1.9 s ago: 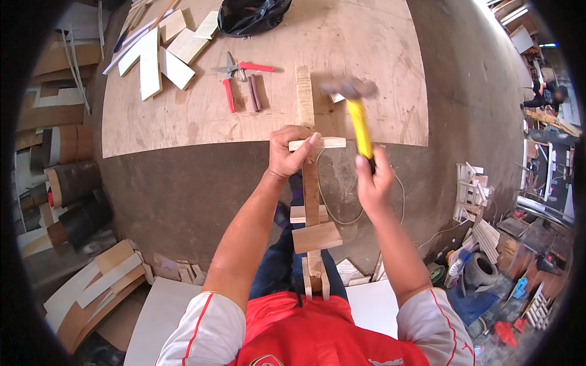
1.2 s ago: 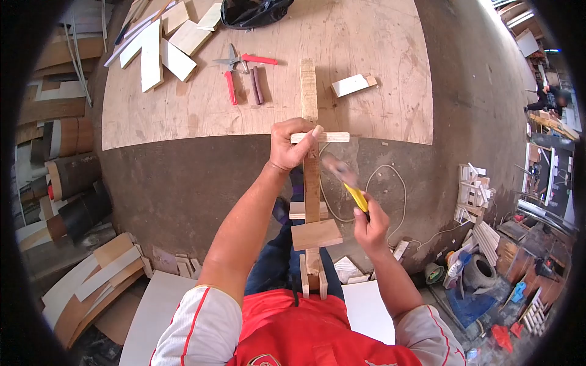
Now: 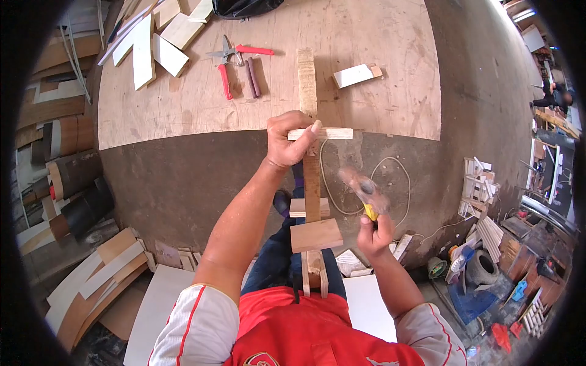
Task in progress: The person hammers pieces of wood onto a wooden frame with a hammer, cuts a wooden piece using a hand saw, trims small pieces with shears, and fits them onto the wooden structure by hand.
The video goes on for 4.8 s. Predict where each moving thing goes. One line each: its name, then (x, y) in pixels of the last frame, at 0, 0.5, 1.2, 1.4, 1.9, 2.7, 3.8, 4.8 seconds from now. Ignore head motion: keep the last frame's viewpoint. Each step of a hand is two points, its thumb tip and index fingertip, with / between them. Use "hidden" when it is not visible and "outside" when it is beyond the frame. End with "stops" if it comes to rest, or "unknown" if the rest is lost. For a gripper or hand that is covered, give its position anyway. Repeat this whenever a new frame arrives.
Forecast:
yellow-handled hammer: (369, 207) (344, 183) (345, 183) (356, 203) (338, 186) (357, 210) (348, 195) (409, 96)
left hand: (314, 126)/(317, 126) (314, 126)/(313, 129) (314, 127)/(311, 130) (313, 128)/(312, 131) (314, 131)/(312, 132) (315, 126)/(311, 130) (315, 127)/(310, 130) (322, 185)/(306, 173)
right hand: (359, 210)/(368, 195) (352, 199)/(358, 186) (354, 201)/(360, 188) (354, 211)/(363, 198) (350, 206)/(354, 190) (352, 211)/(361, 195) (351, 201)/(356, 185) (408, 120)/(420, 106)

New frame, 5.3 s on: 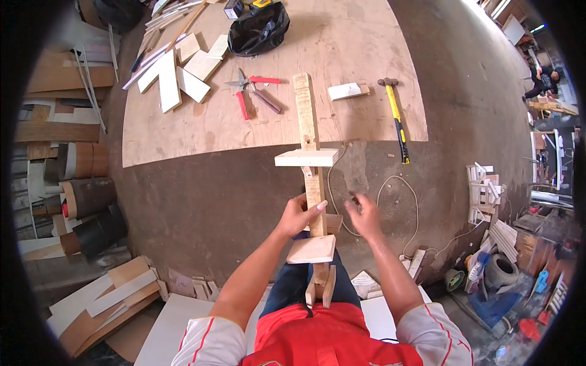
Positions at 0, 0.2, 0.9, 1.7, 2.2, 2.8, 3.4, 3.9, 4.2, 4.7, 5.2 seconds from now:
wooden post frame with small shelves: (314, 190) (313, 200) (431, 245) outside outside outside outside outside outside hidden outside
left hand: (325, 204)/(320, 201) (321, 218)/(319, 202) (380, 239)/(379, 159) outside outside unknown
right hand: (348, 203)/(354, 191) (332, 216)/(333, 201) (397, 187)/(401, 127) outside outside outside outside outside outside outside outside

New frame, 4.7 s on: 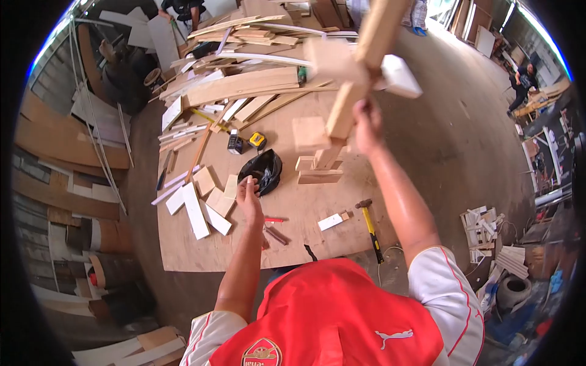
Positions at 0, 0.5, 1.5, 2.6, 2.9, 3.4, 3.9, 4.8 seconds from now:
wooden post frame with small shelves: (351, 102) (377, 160) (363, 213) (393, 182) (389, 161) (362, 116) (318, 112) (315, 113)
left hand: (249, 179)/(251, 177) (265, 197)/(278, 181) (264, 242)/(281, 215) (291, 200)/(307, 196) (284, 182)/(305, 180) (287, 184)/(296, 187) (270, 206)/(277, 208) (269, 203)/(276, 205)
right hand: (357, 100)/(353, 98) (445, 130)/(427, 114) (423, 173)/(414, 165) (449, 170)/(437, 163) (440, 147)/(433, 146) (367, 108)/(383, 103) (306, 119)/(314, 109) (307, 129)/(315, 122)

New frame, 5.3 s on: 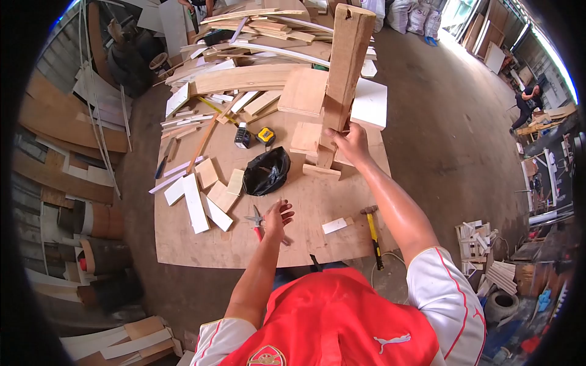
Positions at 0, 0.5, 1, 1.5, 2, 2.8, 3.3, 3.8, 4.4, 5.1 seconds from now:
wooden post frame with small shelves: (335, 121) (332, 131) (325, 139) (316, 155) (273, 200) (244, 178) (248, 168) (255, 166) (298, 144) (283, 131)
long white-faced plank: (195, 203) (195, 203) (195, 203) (195, 203) (195, 203) (195, 203) (195, 203) (173, 197) (141, 96) (196, 52)
left hand: (279, 200)/(286, 202) (274, 205)/(282, 207) (261, 210)/(270, 211) (231, 187)/(251, 177) (204, 214)/(210, 205) (187, 232)/(194, 234) (194, 202)/(191, 205) (169, 195)/(174, 193) (116, 85)/(144, 68) (193, 66)/(214, 36)
right hand: (326, 132)/(334, 129) (315, 144)/(333, 133) (308, 162)/(325, 151) (299, 177)/(311, 168) (264, 212)/(264, 193) (244, 194)/(235, 173) (238, 178)/(232, 160) (236, 178)/(242, 162) (272, 164)/(278, 155) (260, 161)/(272, 151)

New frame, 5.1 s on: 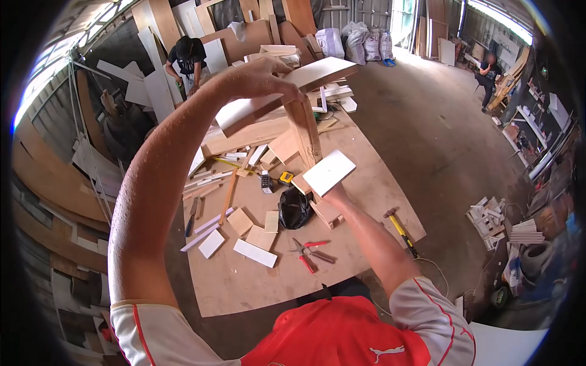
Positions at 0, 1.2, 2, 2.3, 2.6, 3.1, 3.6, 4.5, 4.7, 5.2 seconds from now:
wooden post frame with small shelves: (312, 160) (315, 154) (356, 160) (355, 162) (355, 162) (346, 156) (346, 156) (342, 153) (340, 153) (342, 158)
long white-faced plank: (286, 91) (337, 72) (342, 72) (342, 75) (312, 86) (311, 86) (304, 82) (306, 84) (308, 82) (333, 61)
left hand: (295, 98)/(291, 84) (350, 94)/(320, 69) (357, 93)/(340, 76) (354, 100)/(328, 27) (354, 146)/(342, 143) (352, 106)/(324, 92) (352, 101)/(329, 86) (350, 110)/(335, 95) (346, 111)/(332, 95) (345, 109)/(334, 101)
right hand: (306, 181)/(312, 173) (322, 185)/(321, 169) (346, 91)/(324, 66) (344, 92)/(323, 73) (349, 93)/(324, 74) (350, 93)/(320, 73) (348, 93)/(316, 71) (351, 91)/(319, 73) (352, 92)/(321, 72) (369, 82)/(354, 58)

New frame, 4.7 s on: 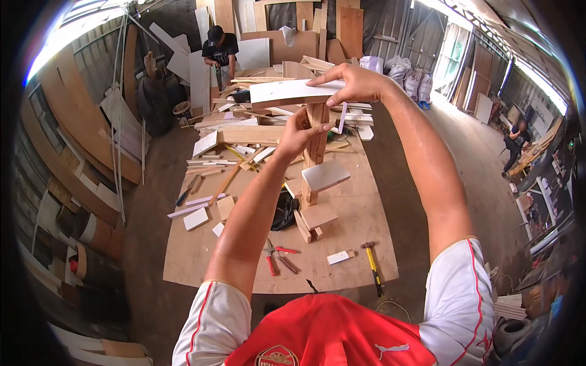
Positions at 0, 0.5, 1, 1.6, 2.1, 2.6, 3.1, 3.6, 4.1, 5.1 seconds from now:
wooden post frame with small shelves: (313, 163) (314, 168) (324, 162) (309, 164) (275, 191) (235, 199) (223, 216) (205, 226) (191, 219) (183, 212)
long white-faced plank: (297, 91) (326, 78) (370, 151) (352, 216) (355, 221) stops
left hand: (328, 126)/(322, 110) (327, 123)/(323, 115) (327, 116)/(322, 114) (279, 107)/(279, 120) (237, 133)/(238, 143) (210, 151)/(215, 165) (199, 228)/(203, 236) (197, 269)/(200, 259) (180, 263)/(186, 252) (182, 243)/(178, 239)
right hand: (331, 108)/(308, 85) (352, 102)/(345, 78) (374, 169)/(381, 161) (354, 228)/(359, 217) (306, 231)/(311, 218) (260, 245)/(267, 235) (220, 243)/(233, 244) (199, 253)/(211, 254) (178, 249)/(188, 248) (194, 220)/(190, 205)

